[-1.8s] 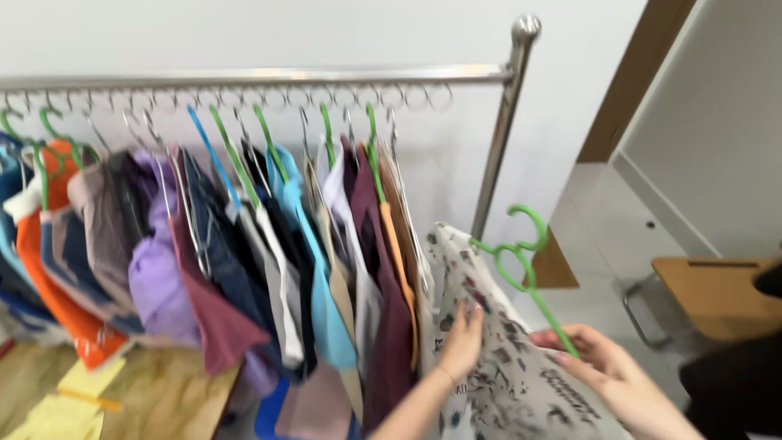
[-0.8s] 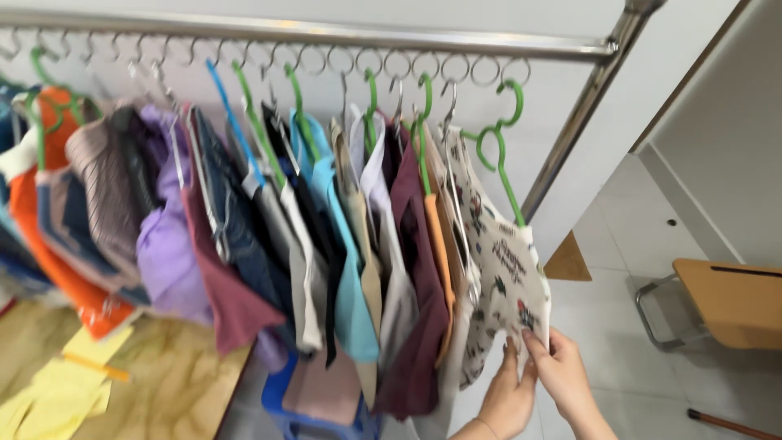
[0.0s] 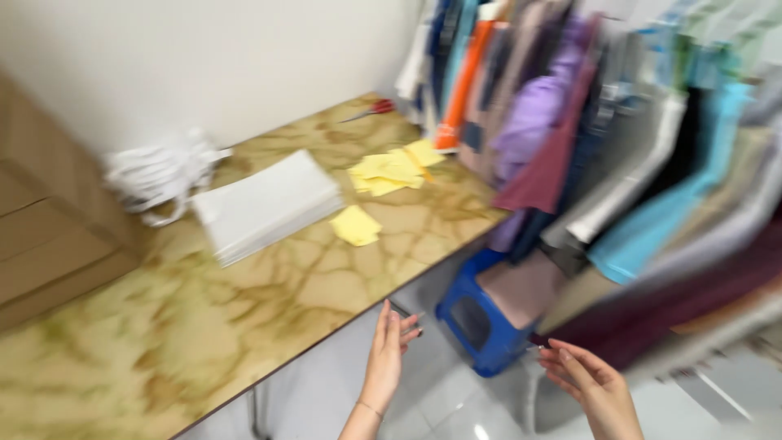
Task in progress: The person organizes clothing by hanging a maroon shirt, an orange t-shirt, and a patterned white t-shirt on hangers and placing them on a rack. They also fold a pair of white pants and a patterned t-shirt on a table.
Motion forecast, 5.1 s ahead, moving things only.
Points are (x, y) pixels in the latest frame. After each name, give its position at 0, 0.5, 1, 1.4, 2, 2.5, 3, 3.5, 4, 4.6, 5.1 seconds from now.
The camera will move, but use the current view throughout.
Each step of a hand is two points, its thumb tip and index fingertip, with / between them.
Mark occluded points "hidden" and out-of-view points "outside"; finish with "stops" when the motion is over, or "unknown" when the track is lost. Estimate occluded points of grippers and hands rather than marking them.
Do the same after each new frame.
stack of clear plastic bags: (269, 205) (269, 205) (269, 205) (275, 209) (297, 199) (309, 161) (296, 167) (297, 156) stops
left hand: (393, 316)/(388, 302) (213, 318)/(230, 317) (222, 283)/(225, 301) (217, 259)/(229, 276) (247, 228)/(251, 242) (254, 178)/(258, 192) (234, 169)/(235, 189) (274, 265)/(281, 266) (209, 249)/(218, 248) (168, 305)/(178, 299) (181, 296)/(190, 291)
right hand: (564, 355)/(551, 343) (408, 266)/(405, 260) (368, 190)/(378, 199) (333, 182)/(351, 201) (339, 174)/(350, 187) (338, 134)/(350, 146) (339, 139)/(347, 128) (369, 204)/(368, 203) (340, 194)/(336, 193) (356, 236)/(351, 234) (365, 231)/(359, 227)

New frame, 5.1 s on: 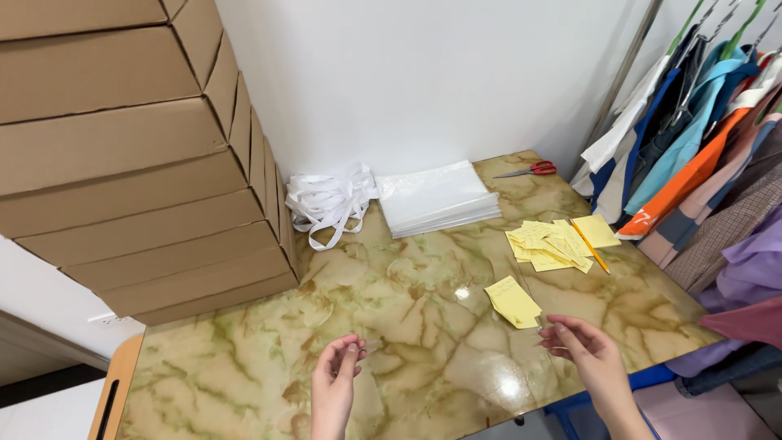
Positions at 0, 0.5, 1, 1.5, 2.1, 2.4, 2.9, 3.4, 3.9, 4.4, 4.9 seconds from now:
left hand: (353, 346)/(358, 340) (422, 335)/(426, 329) (662, 372)/(667, 372) outside outside outside outside outside outside outside outside
right hand: (560, 328)/(547, 319) (666, 401)/(650, 387) outside outside outside outside outside outside unknown

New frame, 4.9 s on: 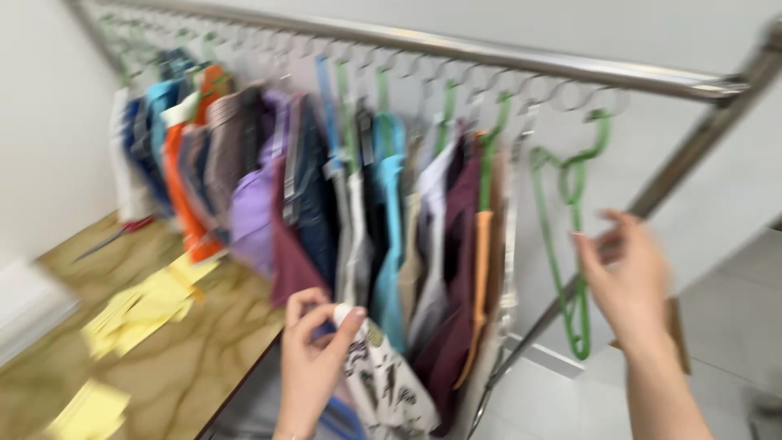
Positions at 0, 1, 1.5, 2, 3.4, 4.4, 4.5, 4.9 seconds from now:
white patterned t-shirt: (385, 385) outside outside outside outside outside outside outside
left hand: (358, 315)/(352, 318) outside outside outside unknown
right hand: (578, 237)/(598, 217) outside outside outside outside unknown

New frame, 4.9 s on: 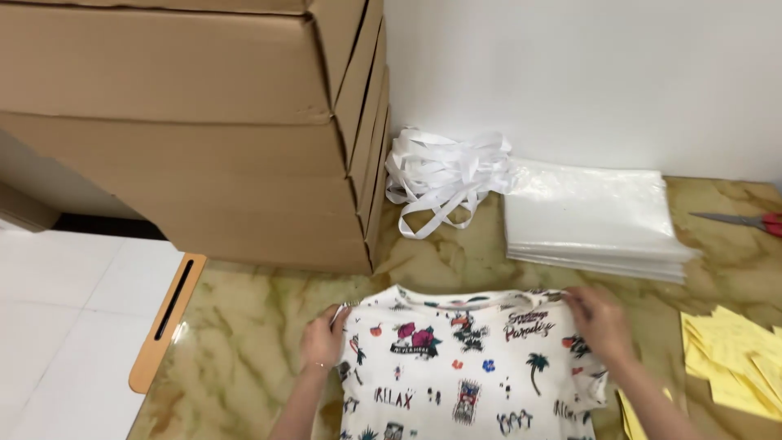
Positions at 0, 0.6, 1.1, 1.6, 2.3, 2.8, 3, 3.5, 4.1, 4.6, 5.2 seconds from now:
white patterned t-shirt: (464, 373) (462, 384) (470, 411) (466, 413) (459, 411) (463, 408) (464, 416) (465, 436) outside outside outside
left hand: (346, 309)/(345, 314) (318, 300)/(312, 309) (337, 312)/(326, 311) (392, 336)/(383, 320) (361, 331)/(357, 321) (361, 303)/(354, 295) (356, 330)/(356, 321) (369, 355)/(364, 337) (369, 388)/(355, 390) (340, 419)/(348, 405) (357, 422)/(346, 396)
right hand: (566, 297)/(565, 290) (582, 298)/(588, 285) (514, 424)/(518, 400) (601, 365)/(623, 360) (536, 326)/(548, 316) (556, 301)/(557, 293) (584, 334)/(579, 323) (543, 359)/(537, 332) (582, 393)/(586, 386) (574, 439)/(566, 420) (564, 425)/(564, 402)

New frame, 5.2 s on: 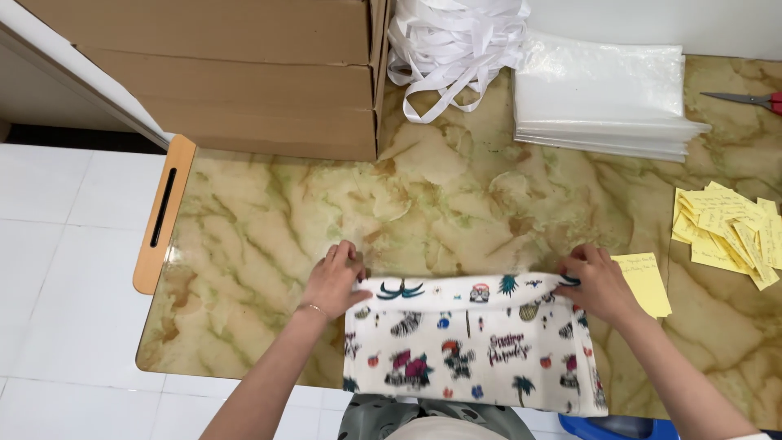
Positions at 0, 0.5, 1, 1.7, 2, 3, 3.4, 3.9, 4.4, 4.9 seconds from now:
white patterned t-shirt: (469, 340) (462, 344) (458, 345) (453, 336) (446, 320) (436, 351) (440, 359) (461, 338) (482, 355) (463, 333)
left hand: (370, 297)/(358, 276) (358, 308)/(353, 304) (356, 308)/(345, 295) (355, 306)/(347, 280) (343, 328)/(332, 309) (345, 351)/(329, 314) (351, 363)/(337, 354) (538, 360)/(514, 347) (496, 357)/(504, 351) (464, 347)/(467, 307)
right hand: (558, 292)/(560, 273) (562, 307)/(575, 304) (559, 297)/(558, 280) (544, 302)/(555, 287) (547, 326)/(554, 314) (536, 348)/(542, 348) (437, 361)/(435, 345) (499, 358)/(461, 356) (529, 378)/(534, 380) (458, 356)/(465, 319)

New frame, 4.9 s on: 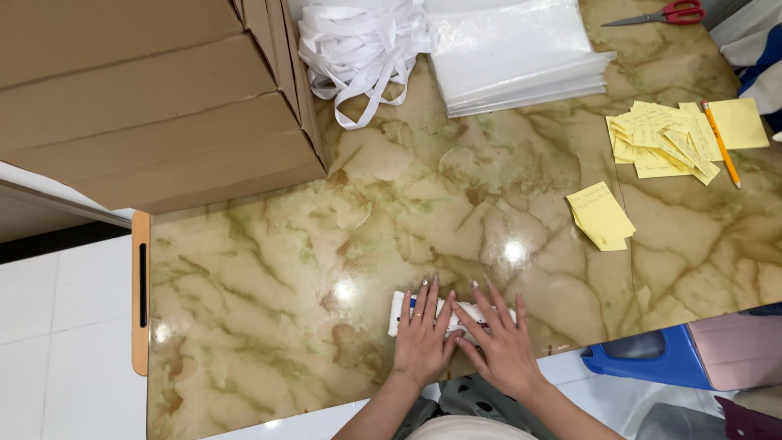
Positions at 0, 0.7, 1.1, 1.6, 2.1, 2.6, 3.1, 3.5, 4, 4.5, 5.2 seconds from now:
white patterned t-shirt: (455, 317) (523, 236) (650, 42) (632, 0) outside outside outside outside outside hidden hidden
left hand: (462, 329)/(453, 291) (469, 254)/(489, 230) (591, 79)/(621, 35) (585, 27)/(599, 4) (609, 60)/(599, 29) (570, 143)/(564, 121) (562, 241)/(553, 217) (623, 251)/(620, 224) outside outside outside
right hand: (457, 340)/(452, 303) (549, 251)/(539, 219) (669, 75)/(672, 27) (650, 26)/outside (665, 49)/(678, 22) (719, 142)/(722, 126) (666, 273)/(655, 254) (758, 337)/(744, 315) outside outside outside

